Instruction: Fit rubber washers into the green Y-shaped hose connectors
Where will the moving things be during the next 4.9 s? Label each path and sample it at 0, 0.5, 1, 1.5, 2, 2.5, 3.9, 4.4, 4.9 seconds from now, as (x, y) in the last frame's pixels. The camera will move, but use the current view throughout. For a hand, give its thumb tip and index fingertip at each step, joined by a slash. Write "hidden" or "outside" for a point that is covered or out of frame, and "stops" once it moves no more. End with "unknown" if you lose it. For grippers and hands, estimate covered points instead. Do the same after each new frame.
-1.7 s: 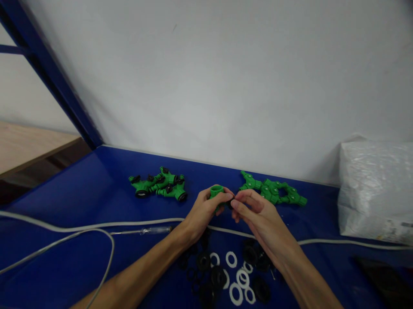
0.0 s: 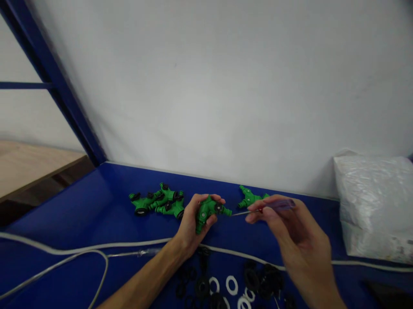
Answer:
purple screwdriver with red collar: (266, 209) (257, 213) (255, 214) (249, 218) (247, 212) (246, 209) (243, 206) stops
right hand: (267, 209)/(265, 207) (257, 213)/(259, 207) (253, 218)/(256, 207) (243, 222)/(242, 213) (240, 211)/(238, 213) (245, 211)/(240, 206) (253, 207)/(233, 209) (247, 207)/(240, 215) (249, 211)/(237, 218)

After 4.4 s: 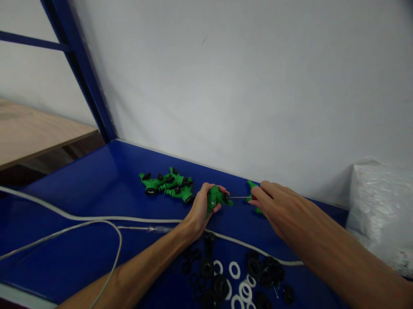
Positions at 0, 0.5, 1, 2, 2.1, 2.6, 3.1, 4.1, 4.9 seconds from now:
purple screwdriver with red collar: (257, 198) (256, 201) (257, 204) (256, 214) (254, 212) (258, 212) (257, 214) (261, 222) (259, 218)
right hand: (261, 200)/(253, 206) (263, 204)/(250, 209) (267, 208)/(250, 204) (247, 203)/(250, 223) (244, 207)/(247, 221) (274, 214)/(244, 203) (255, 213)/(241, 212) (265, 224)/(250, 216) (251, 214)/(244, 216)

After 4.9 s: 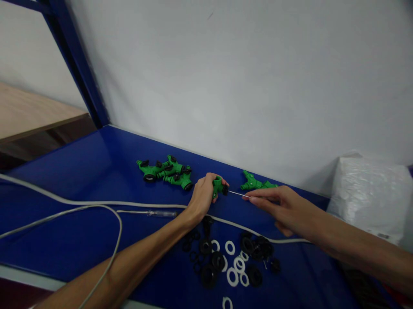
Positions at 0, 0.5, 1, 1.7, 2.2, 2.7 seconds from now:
green Y-shaped hose connector: (218, 185) (222, 185) (220, 187) (222, 189) (223, 191) (229, 190)
purple screwdriver with red collar: (257, 199) (262, 205) (292, 294) (294, 277) stops
small black plastic knob: (274, 265) (274, 265) (274, 265) (274, 265) (286, 260) (252, 190)
left hand: (214, 175)/(224, 185) (217, 174)/(227, 185) (220, 172)/(229, 182) (220, 176)/(229, 181) (222, 180)/(231, 183) (229, 176)/(240, 182)
right hand: (247, 198)/(240, 200) (251, 197)/(244, 205) outside/(285, 292) (278, 273)/(278, 254) (286, 263)/(287, 256) (257, 191)/(256, 187)

